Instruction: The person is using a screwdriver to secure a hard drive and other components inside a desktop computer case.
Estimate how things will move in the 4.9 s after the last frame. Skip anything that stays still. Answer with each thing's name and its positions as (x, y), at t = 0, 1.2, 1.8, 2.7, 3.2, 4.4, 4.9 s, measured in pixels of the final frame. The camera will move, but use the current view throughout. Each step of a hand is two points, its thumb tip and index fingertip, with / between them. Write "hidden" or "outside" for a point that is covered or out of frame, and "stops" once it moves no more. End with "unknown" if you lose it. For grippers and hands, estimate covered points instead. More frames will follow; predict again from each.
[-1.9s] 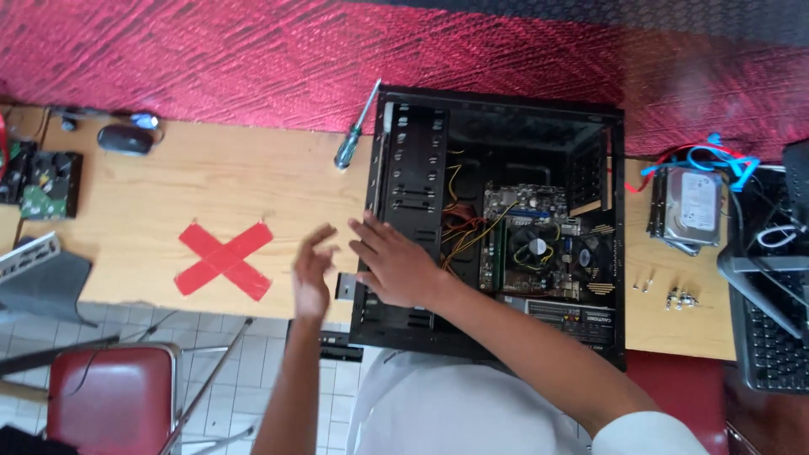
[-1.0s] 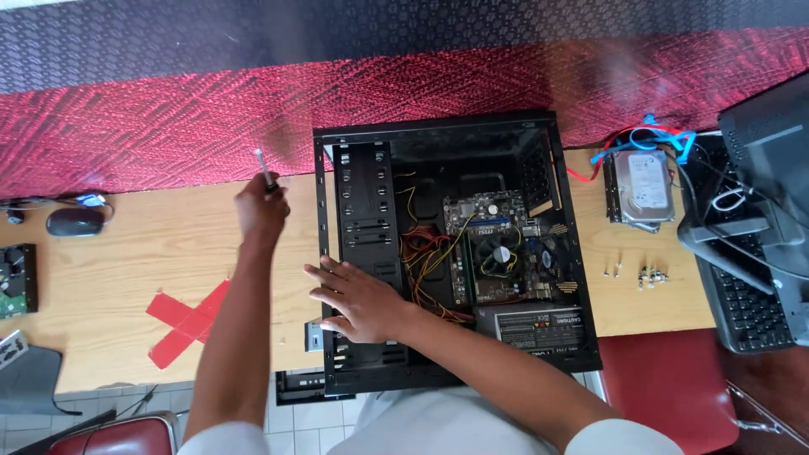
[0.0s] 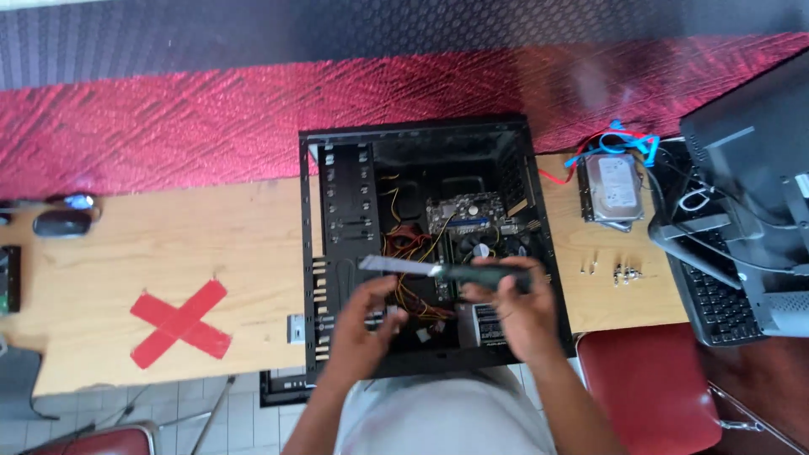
green-handled screwdriver: (445, 272) (326, 327) (314, 332) (255, 334) (247, 349) (262, 350) (258, 347)
left hand: (403, 316)/(396, 285) (311, 335)/(289, 313) (311, 335)/(288, 313) (309, 334)/(286, 317) (301, 328)/(277, 312) (297, 332)/(282, 307) (298, 329)/(281, 306)
right hand: (506, 285)/(503, 267) (364, 340)/(363, 318) (354, 349)/(351, 323) (306, 343)/(282, 344) (314, 343)/(256, 364) (304, 348)/(291, 324) (279, 378)/(297, 318)

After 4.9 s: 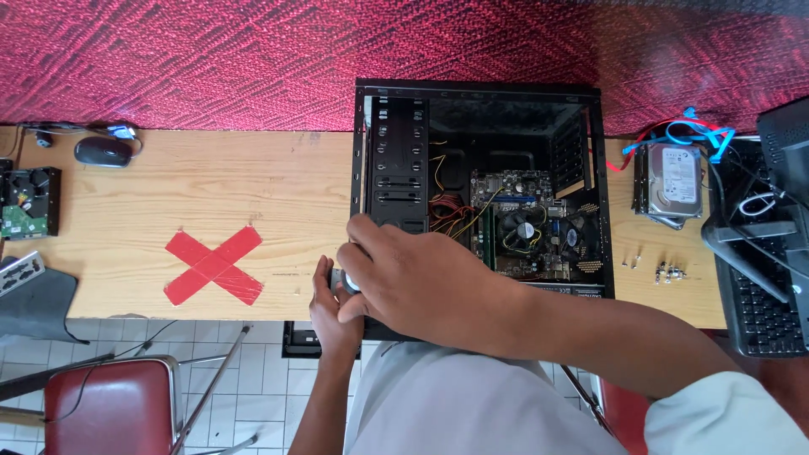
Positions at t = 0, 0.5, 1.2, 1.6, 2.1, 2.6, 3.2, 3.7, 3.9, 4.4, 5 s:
green-handled screwdriver: (350, 281) (360, 294) (338, 278) (298, 286) (317, 269) (344, 275) (349, 280) (353, 241) (361, 251) (370, 256) (355, 271)
left hand: (339, 282)/(322, 257) (347, 284)/(326, 259) (350, 283)/(348, 267) (348, 284)/(324, 255) (363, 288)/(339, 257) (364, 302)/(329, 265) (360, 300)/(326, 265) (362, 303)/(328, 264) (363, 302)/(327, 263) (358, 308)/(326, 263) (362, 303)/(337, 268)
right hand: (340, 322)/(365, 264) (393, 298)/(349, 303) (333, 304)/(367, 272) (323, 360)/(279, 241) (332, 275)/(293, 259) (374, 276)/(337, 291) (364, 289)/(361, 271) (349, 283)/(344, 256) (398, 271)/(347, 267) (353, 293)/(365, 270) (386, 286)/(336, 288)

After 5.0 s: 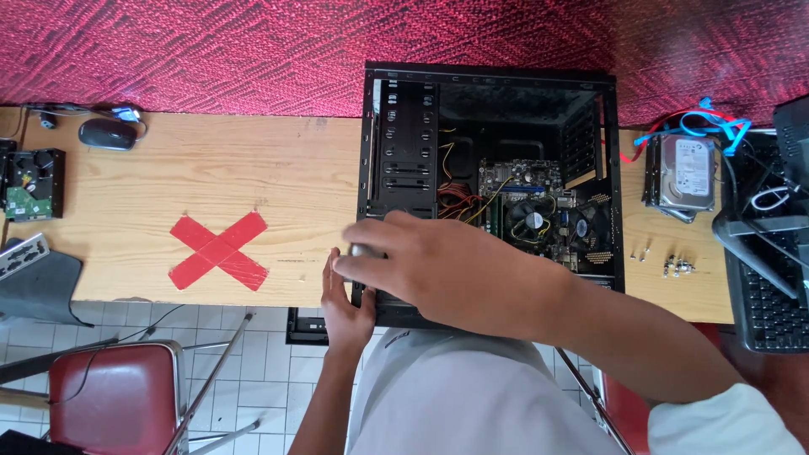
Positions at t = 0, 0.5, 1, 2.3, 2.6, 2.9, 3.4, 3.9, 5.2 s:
green-handled screwdriver: (364, 252) (356, 254) (353, 251) (370, 238) (369, 238) (352, 239) (355, 249) (364, 255) (340, 246)
right hand: (395, 268)/(345, 269) (346, 275)/(373, 246) (372, 271)/(338, 267) (399, 263)/(353, 255) (387, 262)/(354, 258) (332, 263)/(374, 234) (385, 274)/(341, 270) (339, 286)/(383, 243) (373, 267)/(312, 251)

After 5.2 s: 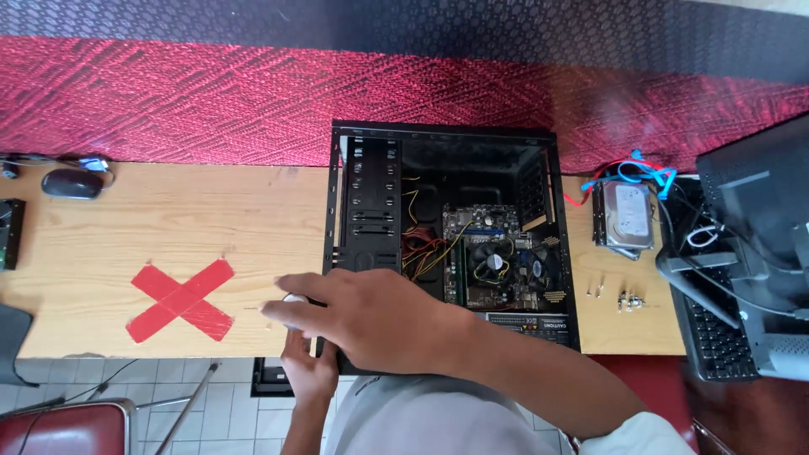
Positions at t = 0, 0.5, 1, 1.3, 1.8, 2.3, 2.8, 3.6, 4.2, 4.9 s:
green-handled screwdriver: (297, 303) (305, 319) (309, 325) (318, 303) (320, 317) (318, 324) (320, 313) (319, 314) (307, 323) (312, 329)
left hand: (332, 340)/(319, 302) (329, 340)/(315, 305) (333, 335)/(304, 300) (333, 337)/(299, 304) (333, 334)/(298, 303) (332, 333)/(301, 302) (329, 334)/(300, 304) (330, 332)/(300, 305) (332, 337)/(299, 299) (325, 332)/(304, 299)
right hand: (329, 323)/(269, 311) (293, 347)/(320, 301) (322, 319)/(288, 309) (308, 336)/(331, 290) (358, 316)/(301, 298) (331, 329)/(290, 316) (295, 344)/(324, 301) (305, 341)/(299, 307) (323, 323)/(284, 316) (299, 361)/(298, 320)

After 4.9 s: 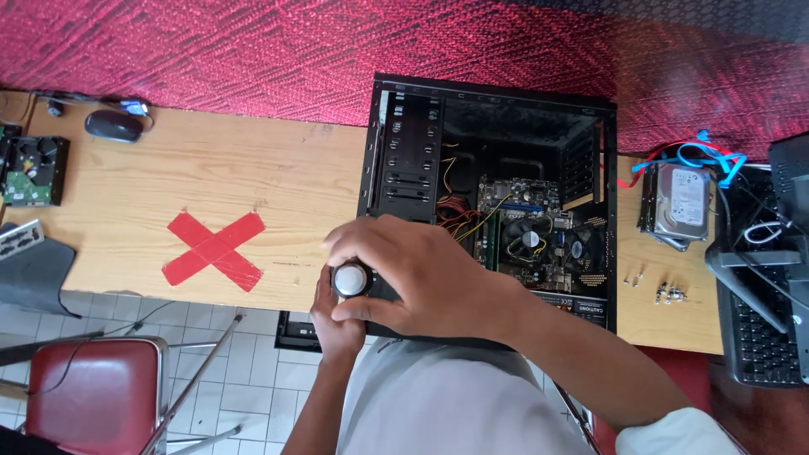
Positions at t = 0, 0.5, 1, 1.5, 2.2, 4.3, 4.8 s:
green-handled screwdriver: (351, 279) (360, 297) (363, 280) (361, 269) (647, 232) (649, 283) (700, 305)
left hand: (354, 289)/(334, 255) (377, 298)/(329, 261) (364, 293)/(329, 261) (362, 294)/(329, 263) (358, 277)/(329, 258) unknown
right hand: (337, 310)/(337, 269) (359, 332)/(332, 279) (341, 319)/(373, 274) (364, 288)/(353, 248) (704, 291)/(682, 260) (628, 287)/(633, 289) (677, 309)/(685, 317)

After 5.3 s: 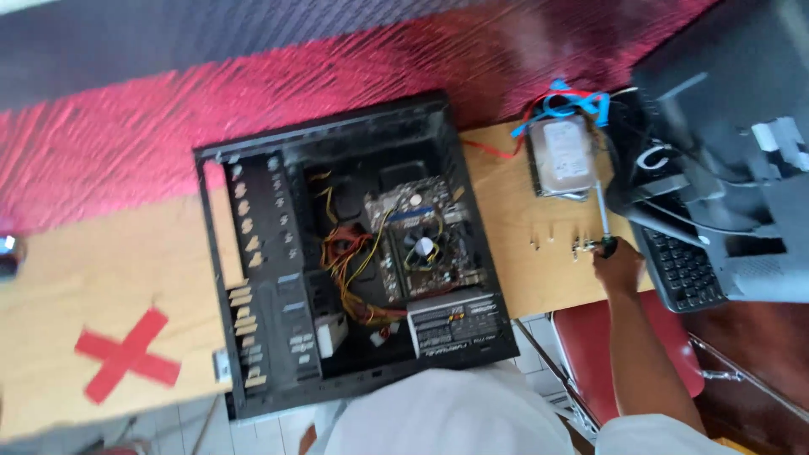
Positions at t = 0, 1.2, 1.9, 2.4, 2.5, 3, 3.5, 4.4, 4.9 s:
green-handled screwdriver: (607, 235) (628, 223) (472, 294) (477, 356) (482, 361) (495, 373) (475, 386) (313, 427) hidden
small silver screw: hidden hidden (413, 333) (364, 361) (371, 364) (394, 374) (368, 388) hidden hidden
left hand: (316, 438)/(319, 432) (307, 425)/(315, 431) (411, 359)/(407, 339) (364, 373)/(364, 355) (373, 376)/(371, 359) (395, 379)/(393, 367) (366, 390)/(368, 384) outside outside
right hand: (596, 247)/(607, 251) (610, 236)/(611, 238) (425, 336)/(454, 329) (492, 383)/(467, 339) (497, 384)/(472, 339) (511, 393)/(485, 345) (491, 408)/(465, 362) (317, 436)/(316, 397) unknown

